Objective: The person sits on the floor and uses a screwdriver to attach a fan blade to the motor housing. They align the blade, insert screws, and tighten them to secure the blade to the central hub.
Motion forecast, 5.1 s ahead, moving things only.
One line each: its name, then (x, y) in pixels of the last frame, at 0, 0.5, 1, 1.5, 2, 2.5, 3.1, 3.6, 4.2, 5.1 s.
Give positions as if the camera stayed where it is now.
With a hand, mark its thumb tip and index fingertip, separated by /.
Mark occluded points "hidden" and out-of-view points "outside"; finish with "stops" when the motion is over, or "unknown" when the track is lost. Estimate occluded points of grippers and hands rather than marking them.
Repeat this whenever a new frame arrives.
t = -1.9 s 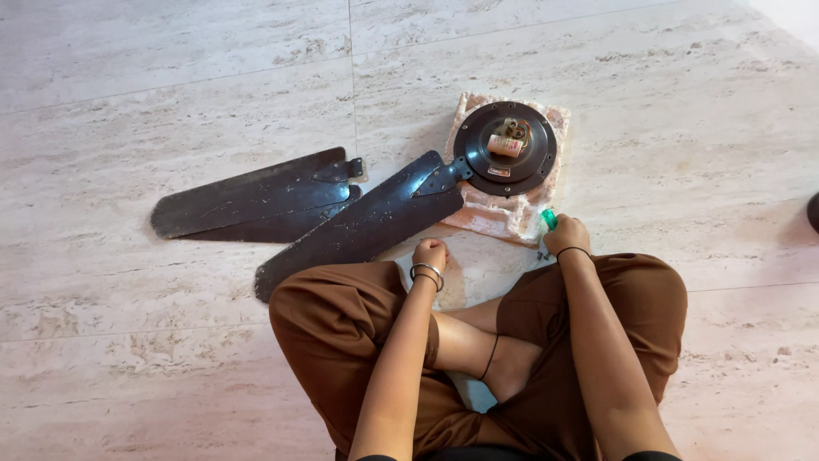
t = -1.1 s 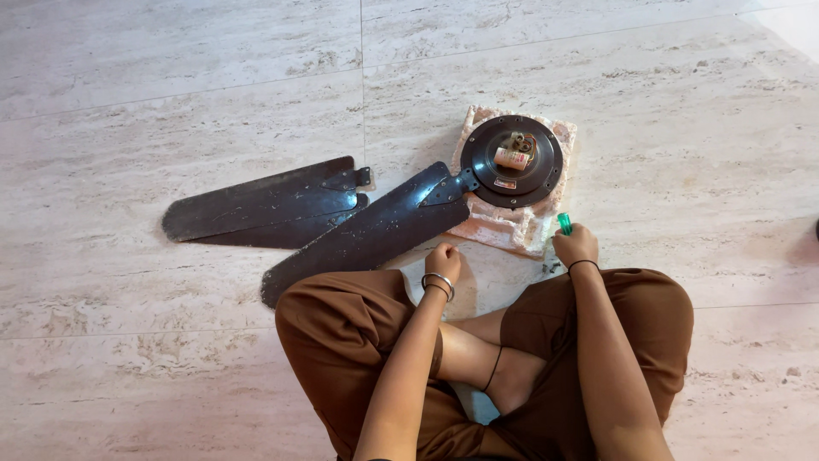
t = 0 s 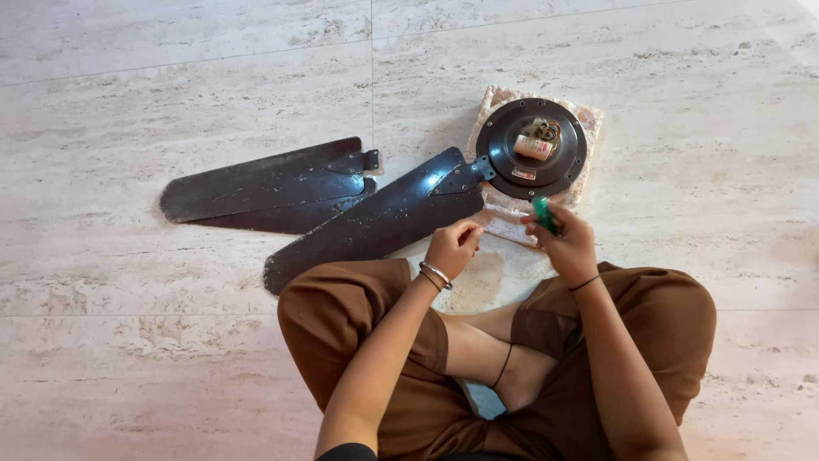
green-handled screwdriver: (544, 214) (479, 188) (462, 205) (524, 162) (501, 170) (492, 174) (479, 181) stops
dark fan blade: (376, 220) (376, 220) (376, 220) (371, 211) (364, 212) (365, 220) (364, 224) (362, 226) (364, 233) (362, 235)
left hand: (480, 230)/(479, 233) (457, 197)/(473, 194) (432, 176)/(460, 173) (449, 207)/(460, 167) (456, 205)/(458, 172) (469, 203)/(462, 173) (480, 203)/(463, 177) (474, 203)/(466, 175) (472, 205)/(464, 179) (473, 208)/(465, 184)
right hand: (534, 224)/(536, 206) (475, 196)/(471, 176) (470, 203)/(460, 186) (505, 160)/(509, 160) (493, 168)/(496, 159) (495, 175)/(489, 161) (490, 182)/(480, 167) stops

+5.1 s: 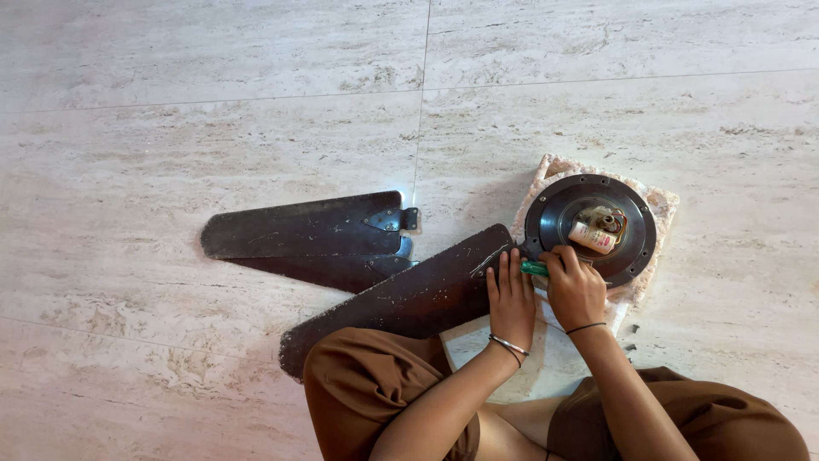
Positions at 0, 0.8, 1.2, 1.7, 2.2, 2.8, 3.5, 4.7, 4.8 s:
green-handled screwdriver: (535, 268) (540, 260) (537, 260) (535, 272) (608, 256) (591, 250) (585, 246) (580, 249) (578, 249)
right hand: (551, 267)/(543, 257) (548, 264)/(546, 256) (547, 265)/(544, 257) (552, 285)/(542, 254) (588, 255)/(589, 247) (592, 254)/(625, 218) (588, 250)/(607, 219) (589, 251)/(600, 224) (599, 250)/(599, 225)

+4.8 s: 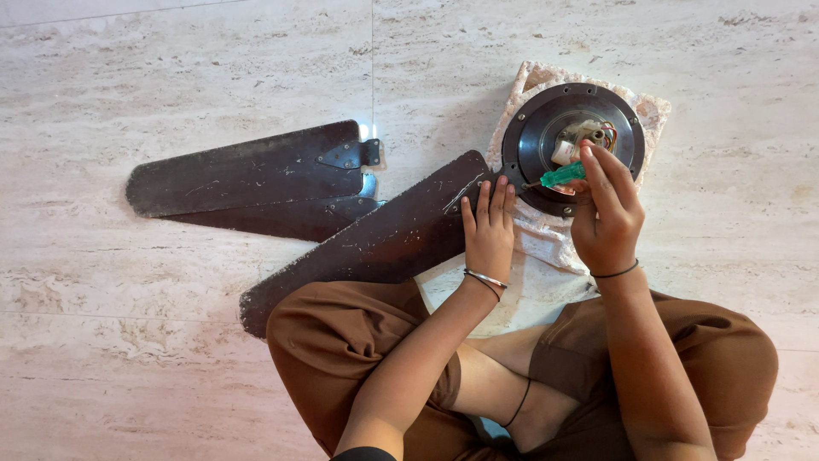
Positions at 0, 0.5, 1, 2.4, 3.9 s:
green-handled screwdriver: (559, 177) (551, 180) (541, 185) stops
right hand: (582, 175)/(584, 147) (569, 186)/(564, 167) (555, 196)/(552, 177) (544, 193)/(543, 175) (537, 191)/(534, 163)

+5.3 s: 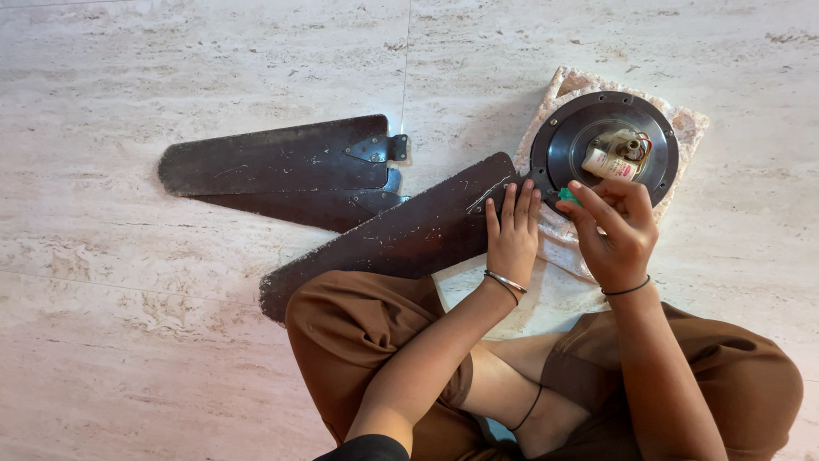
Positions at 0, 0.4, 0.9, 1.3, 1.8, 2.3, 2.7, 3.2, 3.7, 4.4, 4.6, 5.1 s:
green-handled screwdriver: (567, 196) (571, 196) (572, 197) (568, 195) (567, 195) (553, 198) (565, 197) (584, 188) (595, 189) (584, 192) (568, 194) (579, 198)
right hand: (567, 200)/(574, 180) (570, 197)/(579, 175) (569, 200)/(582, 170) (575, 198)/(574, 173) (568, 203)/(578, 179) (573, 209)/(556, 186) (564, 202)/(584, 183) (607, 187)/(617, 172) (606, 185)/(624, 171) (585, 188)/(607, 173) (563, 196)/(576, 185) (562, 198)/(589, 190)

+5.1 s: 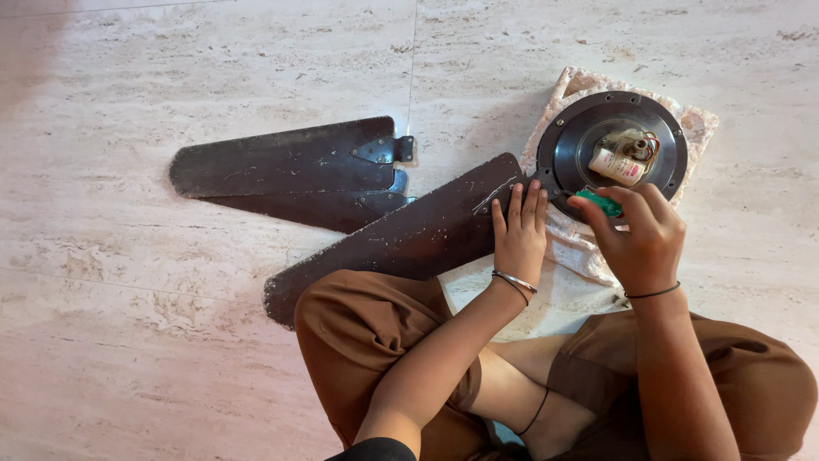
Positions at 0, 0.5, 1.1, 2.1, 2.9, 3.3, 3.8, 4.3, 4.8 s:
green-handled screwdriver: (592, 201) (607, 199) (599, 201) (596, 203) (593, 188) (585, 179) (580, 186) (580, 174) (568, 191)
left hand: (533, 228)/(542, 192) (533, 227)/(542, 193) (533, 227)/(544, 192) (541, 226)/(544, 191) (537, 222)/(545, 186) (545, 222)/(549, 186) (585, 192)/(575, 166) (580, 180)/(571, 164) (561, 188)/(564, 178)
right hand: (575, 201)/(602, 193) (605, 200)/(625, 194) (584, 204)/(610, 193) (583, 211)/(603, 195) (604, 189)/(606, 163) (592, 185)/(590, 159) (585, 187)/(586, 165) (586, 204)/(598, 175) (710, 250)/(727, 238)

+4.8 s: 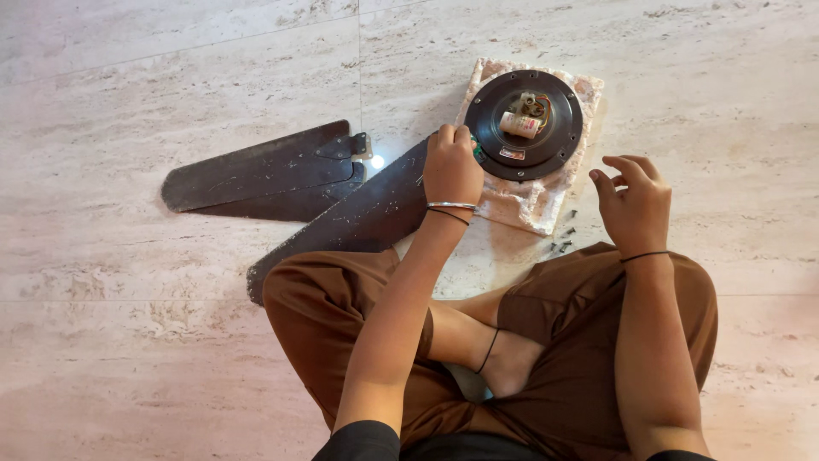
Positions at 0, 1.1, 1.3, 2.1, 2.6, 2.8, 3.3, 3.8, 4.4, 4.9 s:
left hand: (469, 144)/(470, 136) (458, 135)/(462, 118) (455, 138)/(463, 120) (449, 152)/(461, 128) (452, 152)/(467, 139) (454, 148)/(467, 139) (499, 117)/(500, 115) (493, 99)/(495, 119) (478, 93)/(459, 99) (471, 114)/(462, 130)
right hand: (593, 175)/(605, 163) (578, 179)/(580, 177) (580, 178)/(582, 175) (595, 164)/(594, 164) stops

